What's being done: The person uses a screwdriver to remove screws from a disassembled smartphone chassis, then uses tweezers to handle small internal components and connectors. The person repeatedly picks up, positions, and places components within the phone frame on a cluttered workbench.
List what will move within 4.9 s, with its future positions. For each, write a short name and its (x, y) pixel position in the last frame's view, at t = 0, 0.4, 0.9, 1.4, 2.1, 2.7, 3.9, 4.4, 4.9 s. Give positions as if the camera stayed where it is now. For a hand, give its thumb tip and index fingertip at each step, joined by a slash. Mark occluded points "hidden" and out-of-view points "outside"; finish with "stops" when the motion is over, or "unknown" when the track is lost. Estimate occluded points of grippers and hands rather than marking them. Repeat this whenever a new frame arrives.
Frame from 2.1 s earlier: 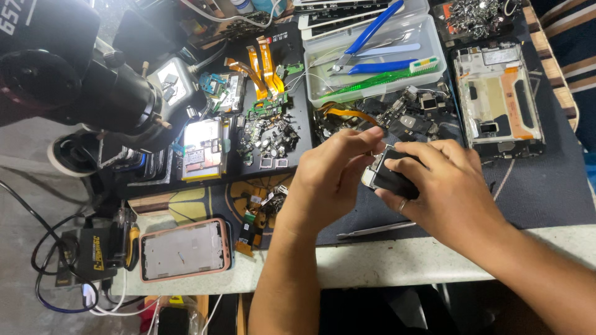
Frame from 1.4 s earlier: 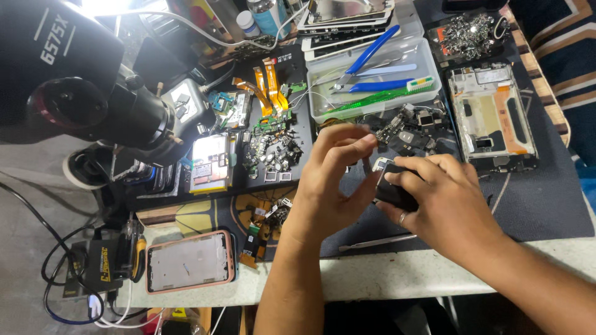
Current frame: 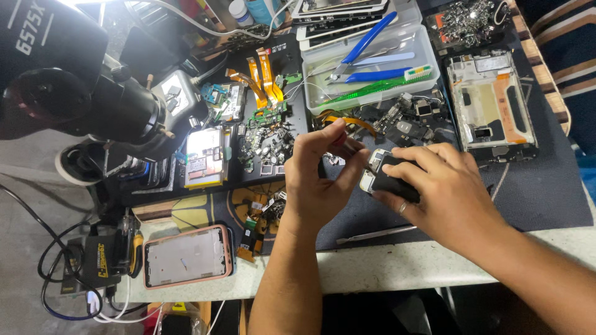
red-capped precision screwdriver: (353, 146) (359, 146) (356, 142) (300, 160) (330, 155) (337, 151) (334, 147) (329, 144) (327, 143)
left hand: (366, 152)/(340, 125) (375, 152)/(347, 124) (373, 145)/(346, 114) (322, 146)/(287, 137) (350, 151)/(337, 135) (360, 152)/(347, 131) (343, 141)/(313, 122) (322, 134)/(297, 120) (323, 140)/(289, 122)
right hand: (384, 200)/(390, 173) (388, 187)/(388, 173) (390, 186)/(391, 172) (393, 211)/(387, 170) (394, 210)/(385, 172) (395, 211)/(384, 173) (393, 214)/(386, 173) (391, 209)/(389, 165) (391, 210)/(387, 163)

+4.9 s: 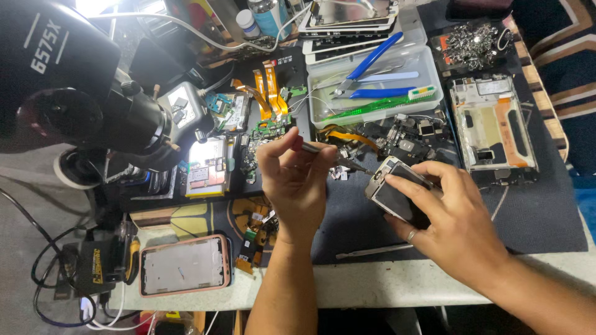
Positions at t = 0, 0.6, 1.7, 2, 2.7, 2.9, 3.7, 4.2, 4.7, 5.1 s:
red-capped precision screwdriver: (333, 157) (336, 156) (355, 165) (367, 164) (321, 167) (296, 170) (252, 196) (371, 158) (380, 165) (382, 168)
white phone screen assembly with dark backplate: (407, 195) (406, 197) (402, 199) (409, 197) (405, 198) (402, 195) (400, 200) (420, 193) (426, 192) (426, 193)
left hand: (329, 154)/(297, 135) (329, 147)/(303, 131) (367, 173)/(373, 164) (386, 185)/(383, 171) (341, 182)/(337, 175) (317, 187)/(313, 181) (277, 202)/(274, 196) (389, 169)/(387, 173) (388, 173)/(394, 178) (389, 173)/(393, 181)
right hand: (394, 224)/(392, 178) (393, 223)/(395, 175) (396, 226)/(393, 170) (395, 225)/(396, 170) (394, 224)/(391, 173) (393, 221)/(390, 175) (389, 224)/(397, 183) (407, 223)/(410, 181) (414, 217)/(411, 182) (414, 221)/(412, 182)

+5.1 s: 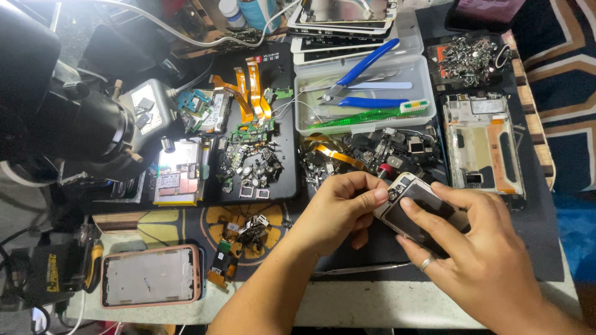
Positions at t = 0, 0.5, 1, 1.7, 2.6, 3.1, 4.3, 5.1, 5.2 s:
red-capped precision screwdriver: (376, 182) (377, 182) (383, 178) (377, 177) (378, 175) (379, 187) (403, 194) (387, 178) (367, 170)
white phone screen assembly with dark backplate: (423, 215) (425, 215) (426, 218) (428, 210) (433, 211) (434, 211) (432, 223) (417, 237) (417, 231)
left hand: (383, 190)/(387, 197) (384, 190)/(388, 195) (385, 195)/(390, 201) (389, 197)/(391, 192) (395, 194)/(392, 192) (395, 201)/(403, 188) (398, 210)/(397, 202) (383, 204)/(388, 191) (380, 190)/(383, 179)
right hand: (408, 243)/(409, 203) (409, 244)/(414, 201) (409, 251)/(413, 206) (414, 245)/(414, 199) (419, 248)/(417, 203) (416, 239)/(418, 206) (420, 260)/(413, 215) (417, 272)/(408, 232) (413, 269)/(404, 224)

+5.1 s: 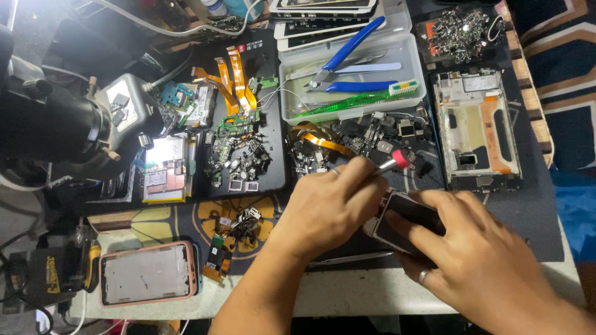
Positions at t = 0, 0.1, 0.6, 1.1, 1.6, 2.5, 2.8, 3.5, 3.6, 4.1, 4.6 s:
red-capped precision screwdriver: (379, 170) (357, 163) (324, 147) (347, 156) (368, 165) (364, 164) (362, 161) (396, 205) (401, 230) (411, 256) (405, 253)
white phone screen assembly with dark backplate: (413, 228) (413, 222) (381, 215) (394, 219) stops
small home button with flex connector: hidden hidden hidden (386, 183) (402, 188) (403, 186) (410, 187) (427, 219) (444, 205) hidden hidden
left hand: (376, 197)/(381, 184) (371, 183)/(374, 172) (353, 162)/(348, 160) (373, 178)/(365, 182) (387, 186)/(385, 191) (387, 186)/(381, 189) (385, 187)/(380, 187) (405, 239)/(403, 232) (406, 267)/(404, 256) (404, 298)/(409, 285) (401, 288)/(406, 277)
right hand: (414, 264)/(404, 224) (410, 261)/(399, 216) (379, 246)/(366, 209) (385, 219)/(390, 190) (419, 193)/(411, 189) (420, 192)/(414, 182) (418, 201)/(424, 187) (435, 228)/(445, 225) (451, 207)/(463, 205) (301, 168)/(302, 156) (292, 124)/(318, 128)

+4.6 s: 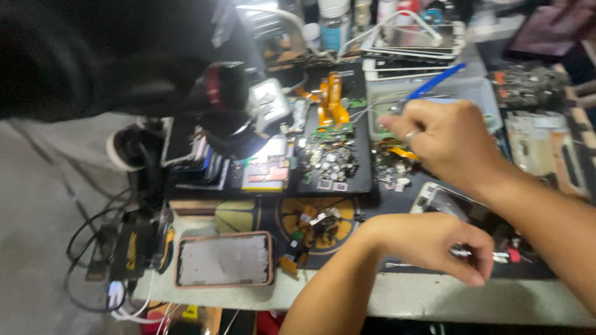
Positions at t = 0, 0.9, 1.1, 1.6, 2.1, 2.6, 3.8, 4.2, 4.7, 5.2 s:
red-capped precision screwdriver: (480, 254) (367, 139) (357, 136) (353, 135) (355, 135) (409, 145) (437, 173) (436, 174) (426, 161) (451, 189)
white phone screen assembly with dark backplate: (463, 217) (456, 220) (453, 221) (456, 215) (491, 197) (496, 200) (492, 199) (497, 207) (500, 194) (506, 192)
left hand: (477, 285)/(479, 278) (369, 134)/(353, 109) (361, 134)/(343, 111) (355, 134)/(338, 109) (358, 136)/(339, 111) (406, 150)/(387, 119) (440, 172)/(429, 150) (440, 172)/(430, 146) (426, 166)/(419, 132) (457, 193)/(479, 177)
right hand: (394, 127)/(411, 134) (482, 265)/(489, 209) (472, 265)/(482, 208) (471, 254)/(487, 201) (492, 237)/(524, 183) (502, 230)/(521, 187) (504, 231)/(514, 189) (510, 224)/(518, 185) (548, 207)/(533, 171) (548, 201)/(525, 177)

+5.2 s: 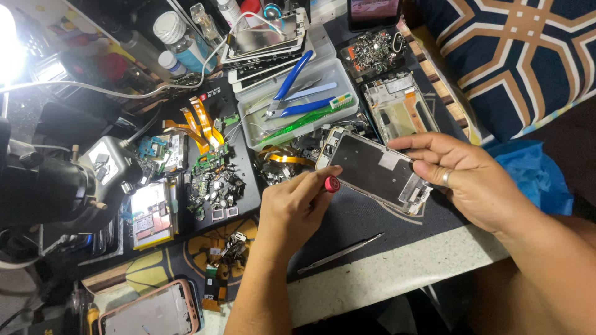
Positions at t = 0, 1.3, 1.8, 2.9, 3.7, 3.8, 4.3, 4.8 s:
red-capped precision screwdriver: (319, 189) (317, 187) (313, 192) (266, 192) (264, 173) (250, 174) (256, 198) (274, 181)
white phone screen assembly with dark backplate: (374, 171) (369, 174) (370, 177) (339, 175) (334, 186) (332, 184) (315, 191) (327, 195)
left hand: (329, 189)/(337, 170) (323, 188)/(328, 173) (320, 187)/(327, 171) (299, 189)/(288, 183) (270, 178)/(273, 153) (250, 179)/(258, 158) (264, 201)/(208, 177) (288, 169)/(255, 157)
right hand: (414, 166)/(393, 147) (407, 170)/(385, 153) (410, 175)/(389, 158) (426, 146)/(434, 139) (331, 192)/(333, 181) (330, 190)/(334, 180) (333, 195)/(330, 178) (338, 199)/(323, 185)

